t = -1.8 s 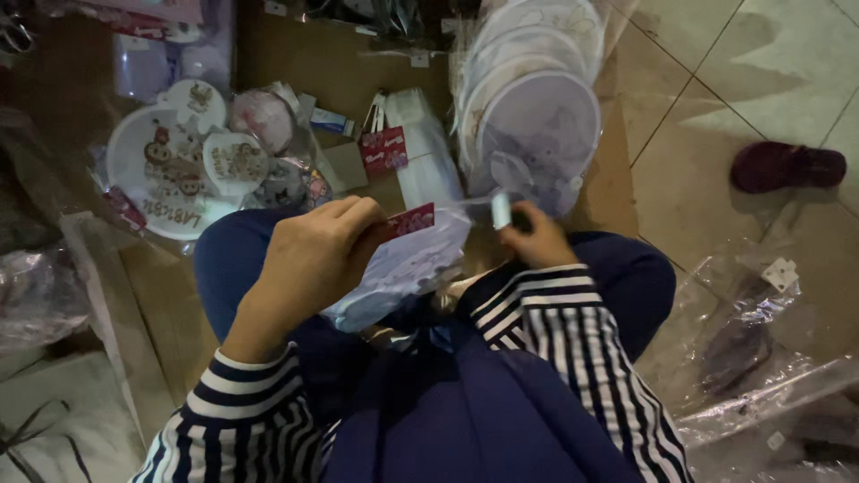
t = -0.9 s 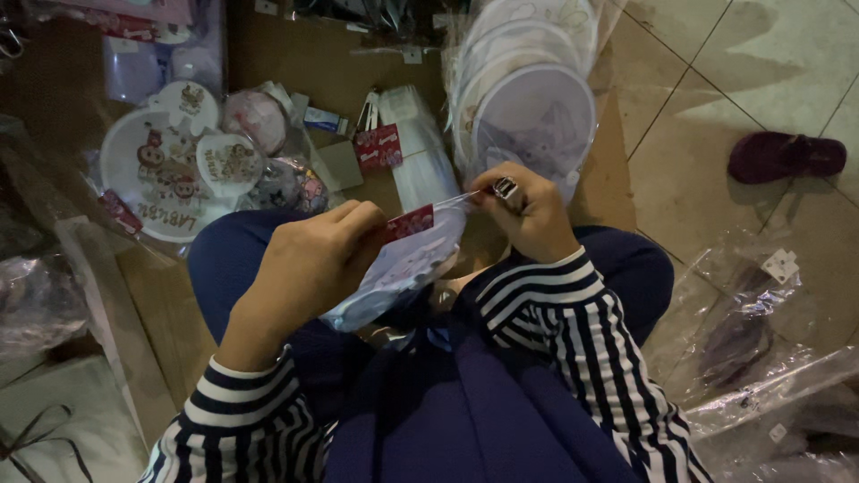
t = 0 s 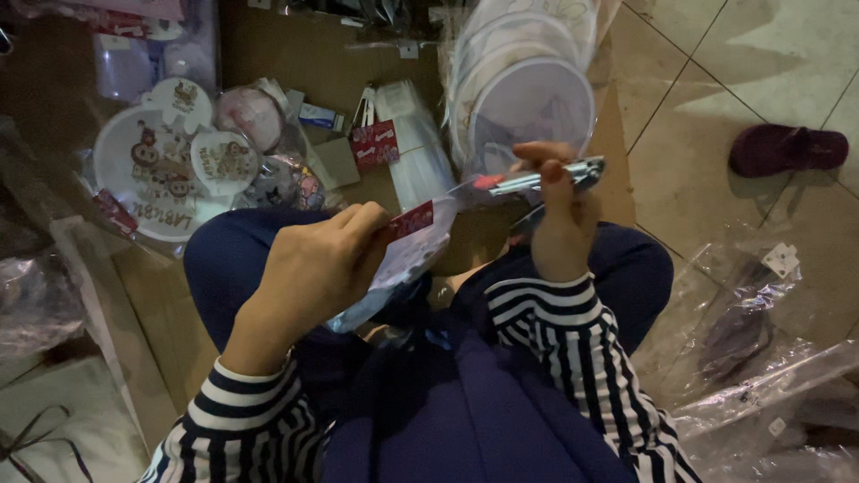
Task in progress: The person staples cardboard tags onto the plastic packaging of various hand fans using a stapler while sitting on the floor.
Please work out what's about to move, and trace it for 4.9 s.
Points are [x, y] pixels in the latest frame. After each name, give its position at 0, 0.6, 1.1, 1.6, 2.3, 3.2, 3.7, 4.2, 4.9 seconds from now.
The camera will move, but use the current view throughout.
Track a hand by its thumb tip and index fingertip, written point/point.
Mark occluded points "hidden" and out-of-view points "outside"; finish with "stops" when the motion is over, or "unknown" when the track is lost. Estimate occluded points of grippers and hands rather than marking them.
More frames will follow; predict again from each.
blue round fan in plastic bag: [393, 266] [397, 267] [397, 268] [408, 264] [408, 261] [409, 258] [406, 257] [346, 223] [279, 185]
small metal stapler: [550, 182] [485, 166] [470, 154] [482, 150] [449, 177] [446, 179] [435, 176] [446, 179] [549, 191]
red cardboard tag: [411, 219] [416, 215] [419, 214] [425, 213] [408, 221] [406, 224] [400, 223] [410, 231] [180, 116]
left hand: [387, 237]/[376, 239] [386, 235]/[381, 235] [388, 236]/[380, 244] [395, 237]/[390, 249] [403, 244]/[388, 248] [388, 248]/[389, 252] [385, 248]/[386, 251] [404, 259]/[405, 253] [222, 215]/[187, 216]
right hand: [562, 160]/[518, 150] [443, 159]/[443, 152] [442, 138]/[434, 167] [454, 132]/[443, 172] [413, 168]/[410, 204] [418, 165]/[411, 199] [408, 167]/[399, 186] [418, 165]/[414, 205] [601, 154]/[555, 165]

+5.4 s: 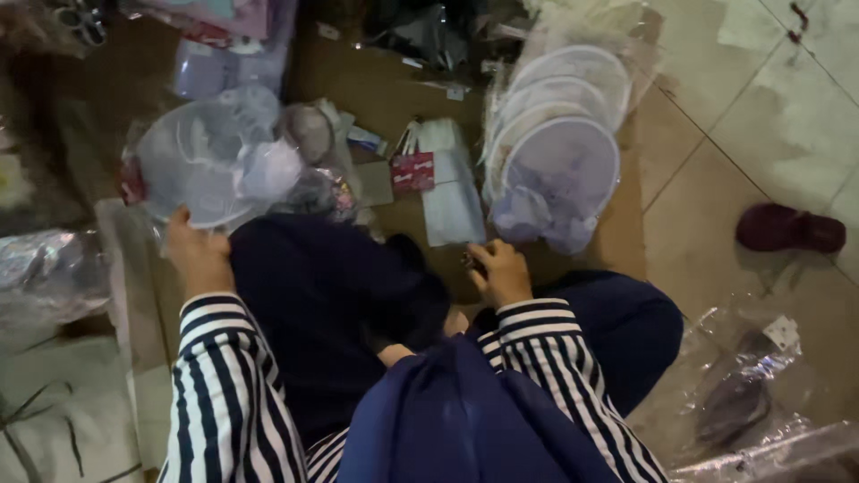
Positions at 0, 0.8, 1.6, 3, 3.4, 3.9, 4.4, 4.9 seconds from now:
purple round fan in plastic bag: [558, 180] [558, 180] [549, 183] [544, 181] [603, 160] [466, 222] [454, 220] [456, 215]
left hand: [225, 215]/[194, 191] [421, 287]/[423, 271] [430, 296]/[430, 283] [435, 293]/[431, 286] [436, 296]/[436, 284] [417, 240]/[424, 225] [393, 230]/[406, 226] [398, 240]/[388, 251]
right hand: [472, 275]/[470, 250] [461, 274]/[466, 261] [580, 190]/[593, 192] [597, 183]/[603, 181] [638, 196]/[637, 194] [525, 215]/[525, 207] [512, 222]/[513, 204] [507, 231]/[505, 211]

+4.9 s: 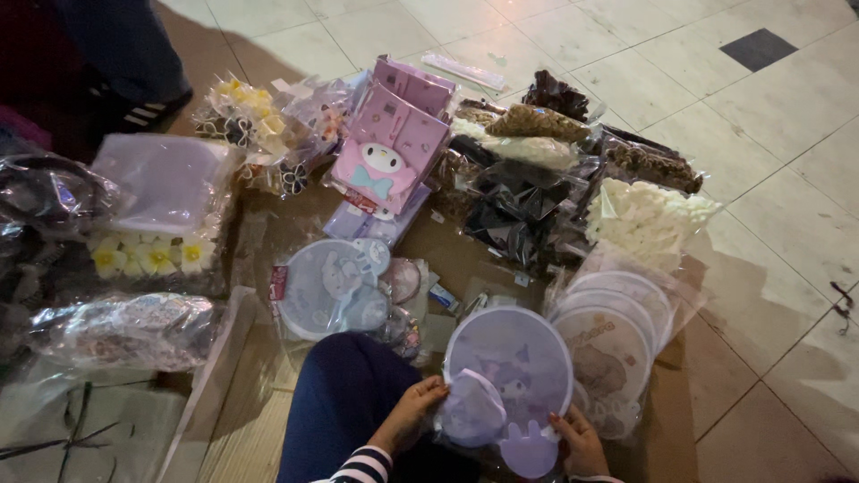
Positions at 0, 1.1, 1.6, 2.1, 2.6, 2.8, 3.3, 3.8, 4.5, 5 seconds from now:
purple round fan in plastic bag: [507, 378] [475, 447] [473, 452] [470, 455] stops
left hand: [449, 389]/[436, 396] [452, 381]/[459, 372] [452, 383]/[457, 373] [452, 381]/[457, 377] [449, 382]/[457, 376] [451, 376]/[458, 375] [439, 366]/[457, 355] [435, 359]/[450, 358] [441, 359]/[446, 351] [444, 364]/[452, 357]
right hand: [550, 415]/[550, 394] [542, 409]/[538, 398] [529, 416]/[525, 406] [527, 417]/[519, 404] [528, 410]/[519, 394] [529, 416]/[517, 401] [534, 415]/[529, 396] [535, 418]/[523, 405] [533, 405]/[531, 399] [523, 403]/[522, 398]

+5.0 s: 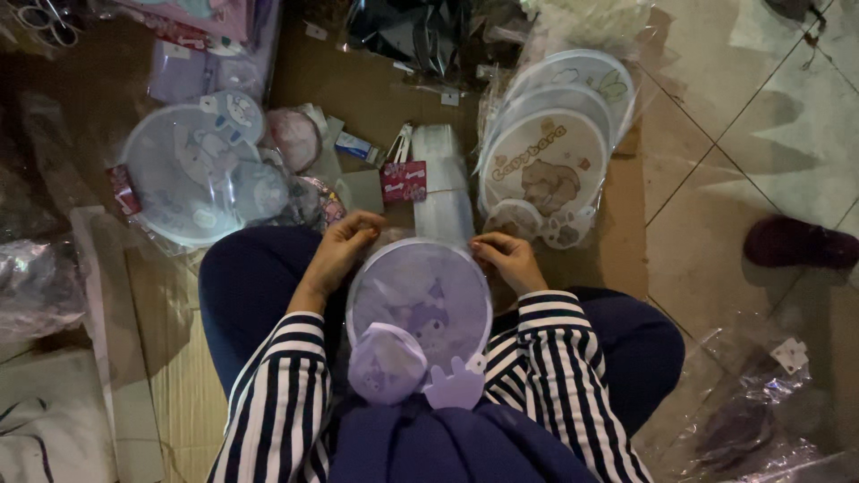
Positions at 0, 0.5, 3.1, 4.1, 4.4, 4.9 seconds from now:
purple round fan in plastic bag: [419, 314] [416, 315] [445, 410] [370, 384] [362, 373] [421, 390]
red cardboard tag: [403, 181] [403, 181] [403, 181] [406, 179] [406, 184] [442, 216]
left hand: [375, 230]/[383, 219] [382, 214]/[386, 216] [436, 470]/[438, 464] [331, 423]/[335, 408] [325, 418]/[325, 394] [366, 429]/[381, 406]
right hand: [472, 246]/[470, 240] [465, 250]/[463, 248] outside/[530, 461] [419, 197]/[412, 172] [424, 194]/[411, 187] [463, 210]/[464, 209]

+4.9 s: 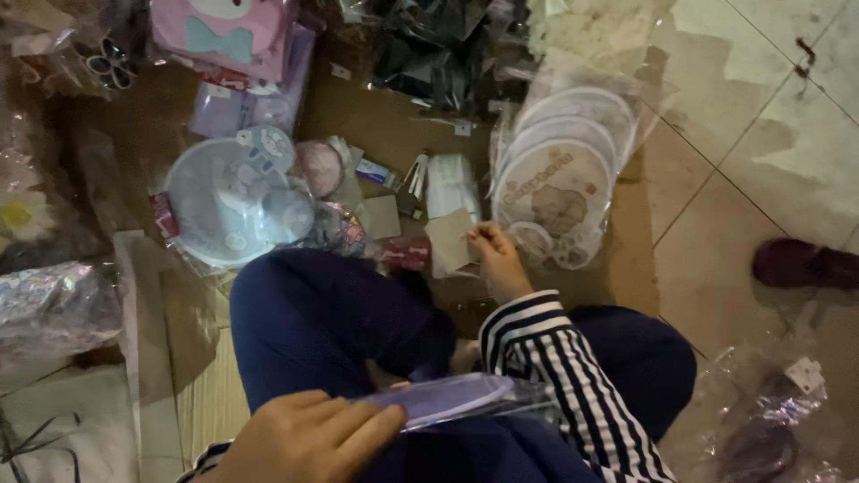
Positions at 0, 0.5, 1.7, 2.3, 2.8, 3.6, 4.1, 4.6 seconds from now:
purple round fan in plastic bag: [436, 401] [452, 385] [450, 375] [451, 386] [453, 386] [451, 387] [452, 387] [462, 390]
red cardboard tag: [451, 240] [498, 287] [498, 326] [488, 339] [482, 335] [475, 343] [480, 344] [486, 353]
left hand: [386, 437]/[399, 417] [431, 359]/[436, 352] [447, 338]/[443, 341] [453, 343]/[444, 353] [451, 347]/[448, 352] [441, 354]/[430, 366] [439, 358]/[435, 363] [450, 366]/[443, 377]
right hand: [472, 235]/[472, 234] [500, 286]/[500, 275] [500, 314]/[491, 289] [488, 326]/[480, 321] [484, 315]/[481, 315] [494, 341]/[482, 333] [494, 336]/[491, 334] [489, 345]/[485, 343]

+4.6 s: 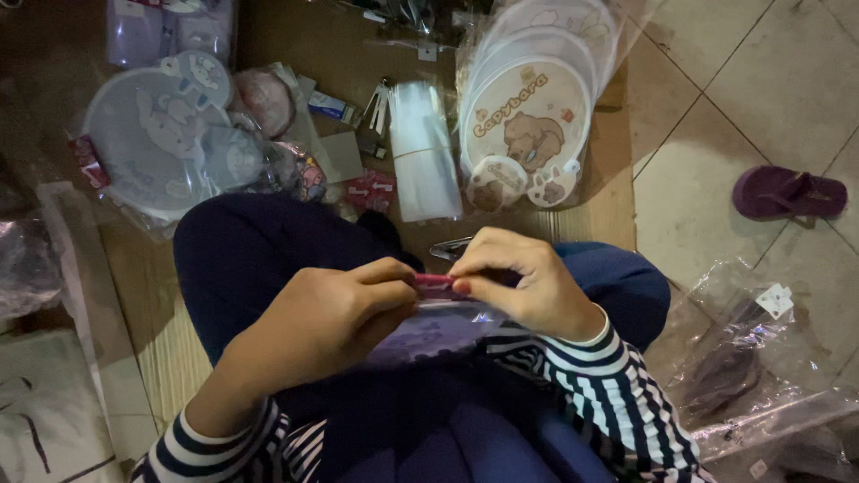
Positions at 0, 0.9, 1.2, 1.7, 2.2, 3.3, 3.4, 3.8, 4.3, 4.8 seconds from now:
left hand: [408, 307]/[402, 319] [406, 307]/[406, 304] [411, 307]/[414, 301] [419, 310]/[412, 311] [415, 310]/[411, 308] [420, 289]/[411, 260] [420, 290]/[408, 261] [405, 305]/[407, 289] [417, 284]/[415, 269] [413, 277]/[427, 250]
right hand: [451, 283]/[447, 281] [453, 290]/[447, 258] [450, 280]/[460, 277] [441, 277]/[436, 275] [445, 277]/[441, 274] [461, 281]/[441, 248] [455, 291]/[434, 250] [452, 289]/[430, 259] [492, 287]/[487, 277] [490, 271]/[487, 269]

